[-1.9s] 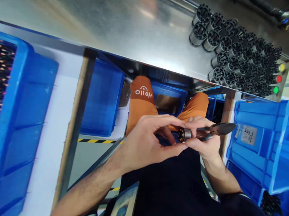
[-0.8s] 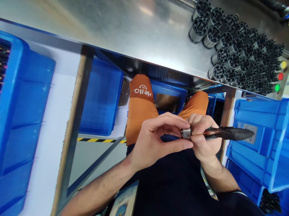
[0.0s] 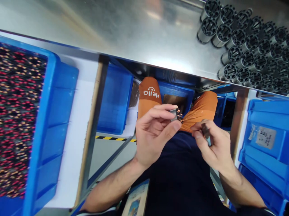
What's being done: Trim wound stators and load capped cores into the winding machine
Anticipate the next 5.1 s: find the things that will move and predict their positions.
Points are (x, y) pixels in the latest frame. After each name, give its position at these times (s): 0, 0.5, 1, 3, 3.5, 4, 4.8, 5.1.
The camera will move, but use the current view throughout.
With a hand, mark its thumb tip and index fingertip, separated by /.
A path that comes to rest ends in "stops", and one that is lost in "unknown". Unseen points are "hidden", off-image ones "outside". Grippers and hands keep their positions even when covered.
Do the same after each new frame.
copper-wound stator: (176, 115) (179, 118) (181, 120) (22, 205) hidden hidden hidden hidden
blue-handled wire cutters: (205, 131) (195, 134) (196, 135) hidden hidden (161, 137) outside outside
left hand: (181, 124)/(174, 118) (186, 127)/(178, 125) (188, 131)/(180, 127) (30, 203)/(28, 201) (38, 198)/(32, 194) outside/(10, 210) unknown

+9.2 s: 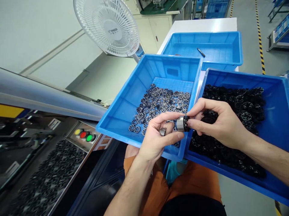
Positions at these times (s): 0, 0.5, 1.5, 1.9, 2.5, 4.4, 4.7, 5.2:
silver stator core: (180, 124) (166, 120) (179, 118) (180, 119) (181, 120) hidden hidden hidden
silver stator core: (163, 131) (165, 134) hidden hidden hidden outside (132, 126) (176, 121)
black plastic end cap: hidden (199, 117) (183, 123) (186, 118) (187, 120) hidden hidden hidden
handful of black plastic caps: (209, 116) (206, 118) (208, 118) (207, 116) (208, 117) (189, 128) (188, 132) (202, 118)
left hand: (187, 135)/(179, 117) (166, 110)/(173, 121) (179, 120)/(179, 123) (181, 124)/(182, 124) (183, 126)/(181, 128) outside (134, 127)/(136, 112) (184, 130)/(177, 126)
right hand: (179, 125)/(188, 120) (193, 124)/(192, 119) (181, 123)/(185, 118) (181, 118)/(189, 114) (182, 122)/(190, 117) (184, 117)/(178, 125) (181, 131)/(173, 120) (179, 128)/(181, 120)

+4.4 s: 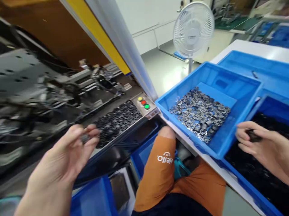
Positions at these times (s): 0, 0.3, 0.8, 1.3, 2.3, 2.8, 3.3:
silver stator core: (84, 139) (202, 113) (244, 125) (248, 128) (248, 135) (249, 134) (233, 126)
black plastic end cap: hidden hidden (249, 131) (250, 132) (253, 140) (254, 137) (234, 129)
handful of black plastic caps: (253, 136) (260, 137) (273, 134) (280, 134) hidden hidden (267, 134)
left hand: (93, 130)/(78, 133) (207, 114)/(207, 105) (258, 134)/(237, 130) (252, 133)/(247, 124) (254, 140)/(245, 131) (258, 137)/(247, 131) (257, 141)/(232, 131)
right hand: (253, 125)/(238, 130) (255, 133)/(241, 123) (244, 132)/(245, 126) (249, 130)/(252, 128) (260, 144)/(255, 146) (257, 143)/(256, 143) (263, 131)/(243, 127)

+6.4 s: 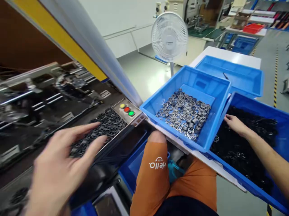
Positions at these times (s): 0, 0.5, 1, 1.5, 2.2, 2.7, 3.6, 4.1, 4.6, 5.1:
silver stator core: hidden hidden hidden (212, 113) (215, 116) (217, 117) (217, 119) (218, 120) (216, 121) (209, 116)
handful of black plastic caps: hidden (235, 115) (239, 114) (232, 119) (232, 121) (239, 122) (235, 129) (234, 130) (231, 131) (233, 134)
left hand: (103, 139)/(95, 128) (181, 117)/(186, 116) (184, 114)/(186, 112) (212, 110)/(215, 114) (218, 113)/(213, 121) (224, 118)/(214, 123) (226, 118)/(215, 121) (226, 120)/(216, 120) (222, 123)/(220, 118) (215, 108)/(208, 118)
right hand: (218, 114)/(221, 119) (230, 111)/(230, 107) (231, 107)/(230, 107) (219, 118)/(216, 116) (220, 120)/(216, 117) (222, 119)/(221, 116) (220, 121)/(222, 120) (220, 123)/(224, 122) (218, 122)/(221, 123) (219, 118)/(217, 123)

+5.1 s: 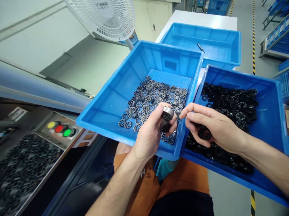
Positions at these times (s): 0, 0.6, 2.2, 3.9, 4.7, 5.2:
silver stator core: (168, 113) (168, 121) (183, 117) hidden hidden hidden
silver stator core: (166, 128) hidden hidden outside (180, 116) (181, 124)
handful of black plastic caps: (204, 133) (192, 124) (225, 125) hidden hidden hidden
black plastic end cap: hidden hidden hidden hidden (192, 116) (191, 124)
left hand: (170, 100)/(170, 115) (199, 139)/(173, 126) (186, 121)/(179, 123) outside (183, 125)/(181, 107) (183, 129)/(185, 114)
right hand: (183, 112)/(182, 119) (173, 121)/(177, 126) (194, 117)/(192, 125) unknown

